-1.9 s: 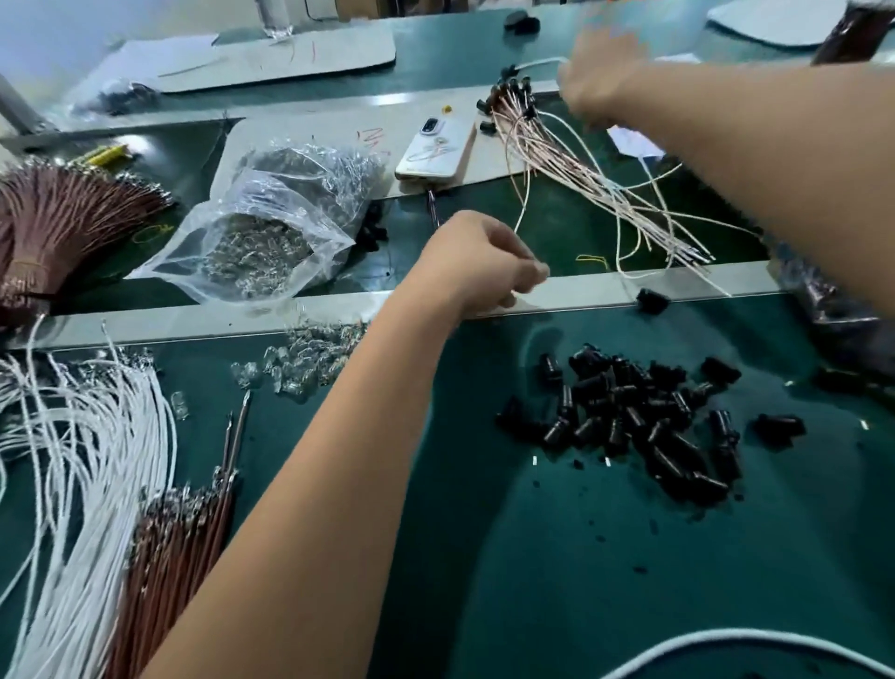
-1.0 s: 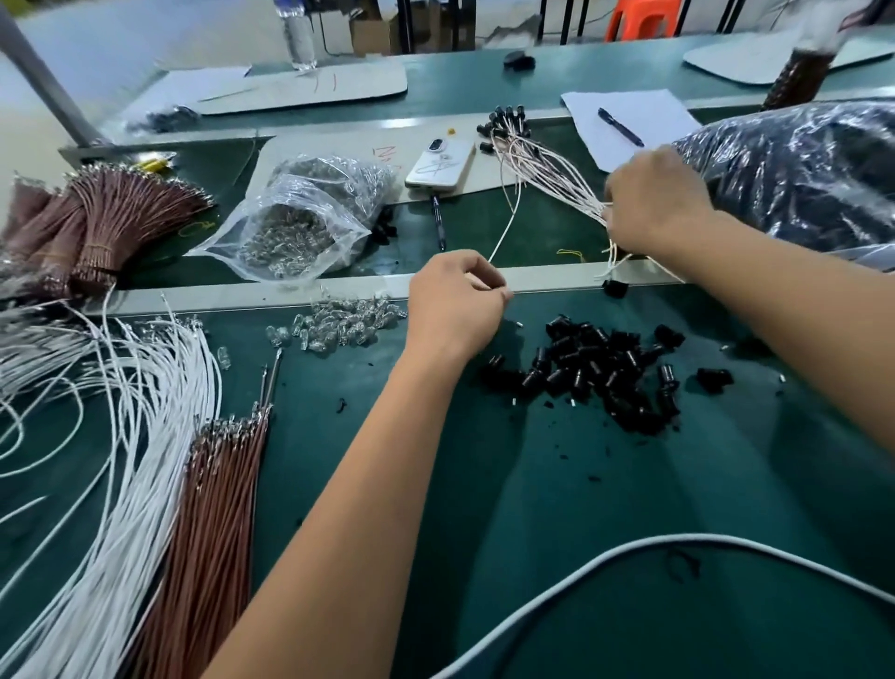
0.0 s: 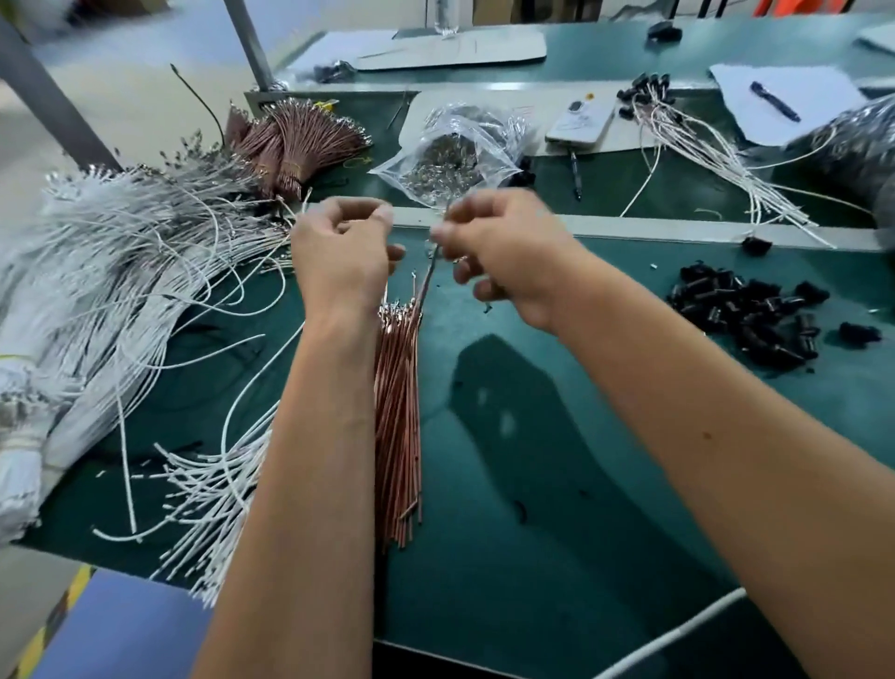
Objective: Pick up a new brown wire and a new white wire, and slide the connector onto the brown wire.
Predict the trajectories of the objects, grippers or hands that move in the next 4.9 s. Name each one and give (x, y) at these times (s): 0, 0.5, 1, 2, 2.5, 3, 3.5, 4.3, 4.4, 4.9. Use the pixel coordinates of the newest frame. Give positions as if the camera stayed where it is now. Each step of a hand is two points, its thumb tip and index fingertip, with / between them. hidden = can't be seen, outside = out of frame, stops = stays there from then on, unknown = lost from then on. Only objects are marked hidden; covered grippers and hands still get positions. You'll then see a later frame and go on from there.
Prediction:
black connector socket: hidden hidden (658, 282) (643, 282) (645, 283) (657, 276) (666, 293) (642, 241) (650, 245) (498, 185)
brown wire: (424, 287) (653, 238) (707, 251) (852, 226) (840, 254) (846, 272) (846, 271) (615, 190) (627, 186) (541, 321)
left hand: (389, 216)/(390, 213) (633, 221)/(632, 212) (656, 301)/(655, 287) (651, 306)/(631, 282) (649, 302)/(637, 283) (659, 300)/(642, 270) (671, 314)/(654, 291) (661, 258)/(640, 261) (668, 264)/(647, 267) (523, 191)/(520, 195)
right hand: (439, 234)/(446, 239) (675, 227)/(662, 261) (664, 279)/(674, 289) (762, 242)/(775, 245) (687, 277)/(709, 277) (700, 264)/(720, 268) (677, 271)/(694, 281) (650, 277)/(647, 293) (642, 284)/(645, 301) (580, 393)/(600, 407)

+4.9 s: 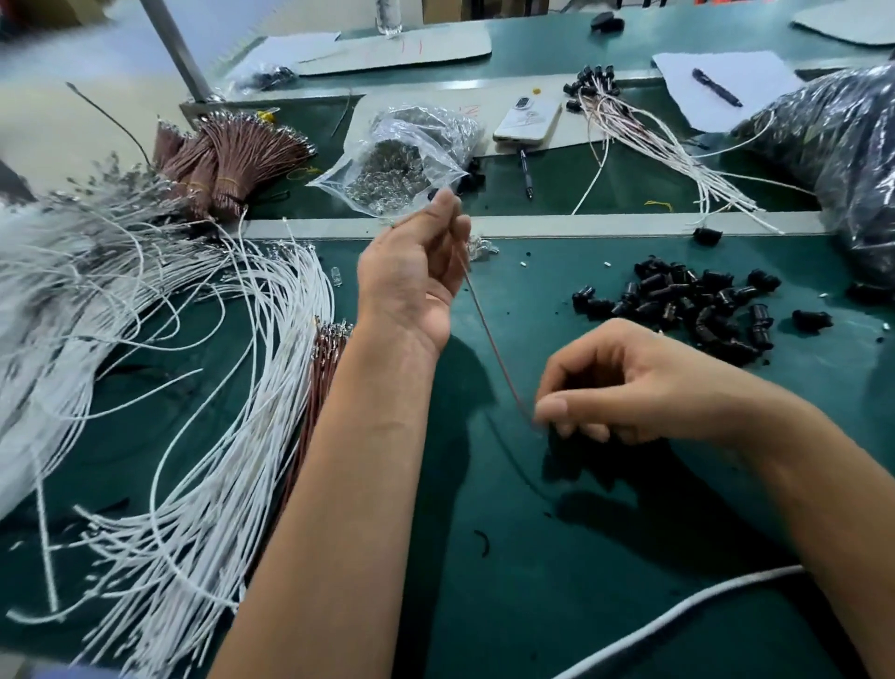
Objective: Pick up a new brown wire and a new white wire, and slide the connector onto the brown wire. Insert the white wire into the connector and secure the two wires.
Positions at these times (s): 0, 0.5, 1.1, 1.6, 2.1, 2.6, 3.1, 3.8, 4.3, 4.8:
black connector socket: (434, 195) hidden hidden hidden (590, 291) (593, 298) stops
brown wire: (489, 336) hidden hidden (536, 439) (517, 416) (515, 411) (507, 409) (502, 408) (501, 407) (493, 410)
white wire: hidden hidden (381, 117) (586, 223) (710, 235) (701, 242) (706, 240) (704, 247) (699, 250) (693, 250)
left hand: (461, 199)/(458, 204) (228, 301)/(221, 288) (337, 246)/(332, 248) (584, 245)/(584, 245) (592, 310)/(598, 283) (595, 330)/(591, 280) (602, 323)/(592, 282) (606, 326)/(594, 286) (604, 330)/(596, 288) (599, 324)/(588, 286)
right hand: (534, 411)/(556, 423) (277, 315)/(287, 297) (367, 151)/(370, 148) (590, 304)/(597, 334) (647, 265)/(655, 271) (656, 259)/(655, 267) (663, 256)/(663, 264) (672, 258)/(676, 259) (659, 267)/(663, 275) (637, 282)/(642, 291)

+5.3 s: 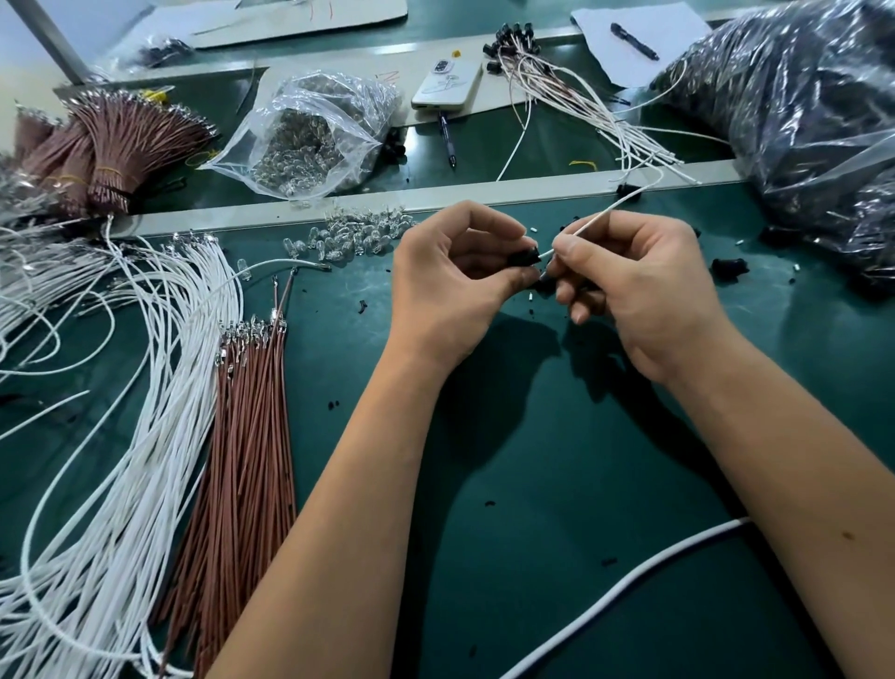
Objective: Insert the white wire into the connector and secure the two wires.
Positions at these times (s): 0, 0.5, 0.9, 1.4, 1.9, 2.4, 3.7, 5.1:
black connector socket: (524, 258) (534, 248) (537, 263) (562, 262) (517, 239) (460, 204) (509, 252) (519, 244)
brown wire: hidden hidden hidden (475, 368) (546, 373) (521, 373) (513, 385) (529, 381)
white wire: (615, 204) (622, 202) (615, 205) (624, 188) (527, 133) (455, 143) (555, 433) (541, 429)
left hand: (531, 281)/(512, 248) (542, 269)/(521, 250) (543, 279)/(530, 266) (552, 274)/(549, 274) (516, 240)/(511, 217) (457, 196)/(466, 187) (506, 236)/(506, 225) (513, 244)/(510, 235)
right hand: (556, 243)/(560, 253) (565, 234)/(567, 244) (554, 249)/(563, 262) (576, 216)/(553, 235) (528, 248)/(531, 262) (497, 336)/(508, 346) (497, 304)/(508, 325) (517, 277)/(517, 287)

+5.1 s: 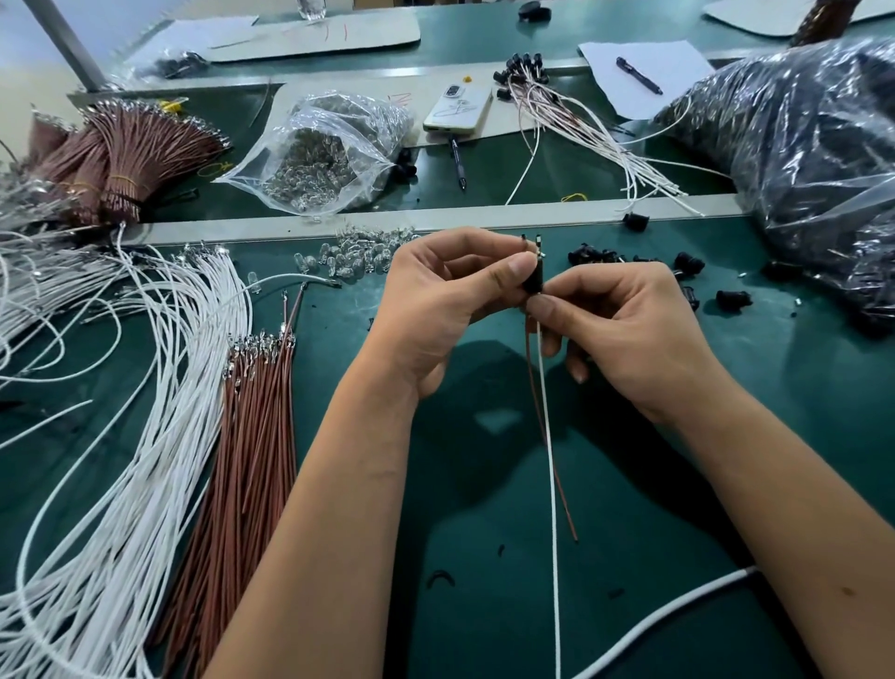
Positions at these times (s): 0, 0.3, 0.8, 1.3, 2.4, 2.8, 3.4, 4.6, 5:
black connector socket: (533, 272) (533, 275) (530, 274) (528, 270) (531, 263) (543, 269) (523, 246) (541, 253) (542, 253)
brown wire: (538, 406) (540, 402) (546, 408) (545, 406) (543, 388) (547, 386) (558, 388) (559, 400) (547, 404)
white wire: (550, 455) (572, 465) (587, 463) (583, 459) (568, 464) (551, 469) (589, 458) (601, 463) (601, 460)
left hand: (527, 271)/(524, 263) (522, 270)/(523, 266) (513, 275)/(517, 267) (533, 290)/(521, 269) (533, 296)/(518, 261) (538, 308)/(533, 273) (529, 274)/(529, 252) (544, 282)/(545, 259) (545, 283)/(546, 260)
right hand: (529, 303)/(527, 312) (529, 307)/(535, 324) (528, 304)/(536, 323) (532, 306)/(538, 325) (527, 318)/(539, 327) (532, 304)/(536, 301) (538, 304)/(546, 317) (537, 302)/(532, 314) (540, 304)/(529, 316)

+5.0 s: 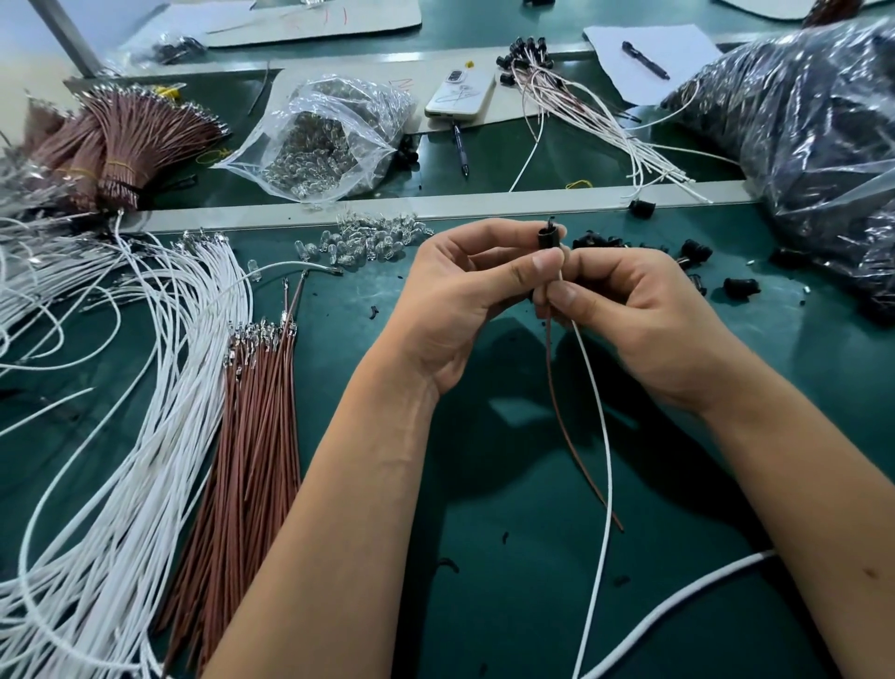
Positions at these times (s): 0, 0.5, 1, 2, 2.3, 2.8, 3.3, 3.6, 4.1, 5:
black connector socket: (548, 238) (549, 242) (552, 228) (555, 228) (451, 203) (541, 263) (555, 243) (563, 249) (566, 255) (568, 258)
brown wire: (552, 392) (625, 424) (629, 425) (636, 426) (472, 329) (498, 391) (502, 384) (504, 381) (501, 380) (506, 374)
white wire: (607, 448) (620, 445) (588, 442) (629, 440) (494, 434) (452, 460) (474, 446) (483, 445) stops
left hand: (551, 269)/(552, 245) (554, 275)/(551, 250) (560, 272)/(555, 232) (534, 224)/(569, 225) (441, 184)/(460, 205) (551, 248)/(537, 254) (558, 272)/(546, 244) (563, 285)/(551, 245) (567, 289)/(563, 247) (579, 293)/(568, 241)
right hand: (546, 290)/(535, 302) (550, 288)/(548, 306) (546, 283)/(554, 272) (566, 274)/(548, 288) (514, 351)/(519, 348) (532, 287)/(535, 296) (538, 278)/(547, 281) (546, 276)/(555, 264) (554, 272)/(564, 257) (557, 273)/(571, 278)

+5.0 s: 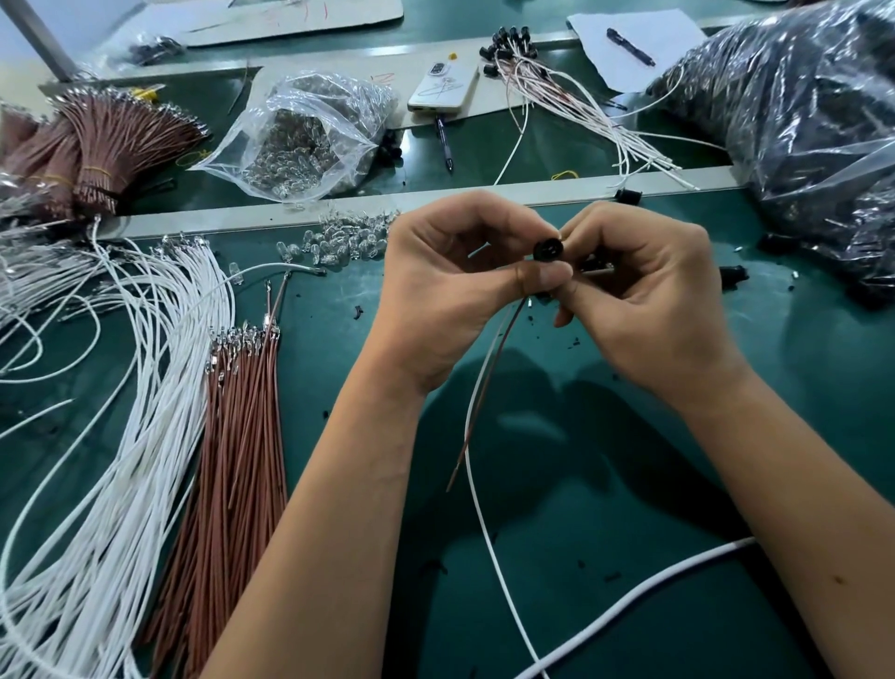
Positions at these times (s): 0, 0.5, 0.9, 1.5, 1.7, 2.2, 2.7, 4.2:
black connector socket: (548, 251) (549, 261) (548, 258) (548, 259) (548, 260) (549, 248) (538, 251) (498, 255)
brown wire: (491, 371) (486, 374) (487, 373) (495, 371) (500, 367) (502, 370) (509, 366) hidden
white wire: (467, 448) (466, 454) (466, 458) (467, 453) (467, 452) (467, 447) (471, 448) (419, 466)
left hand: (562, 287)/(548, 234) (563, 294)/(545, 257) (563, 292)/(546, 252) (559, 296)/(548, 249) (559, 295)/(547, 253) (566, 284)/(547, 234) (552, 291)/(542, 245) (509, 283)/(503, 252)
right hand: (540, 266)/(553, 271) (540, 273)/(558, 273) (539, 277)/(549, 270) (538, 281)/(560, 289) (533, 282)/(555, 290) (530, 269)/(537, 268) (526, 268)/(537, 281) (533, 247)/(528, 233)

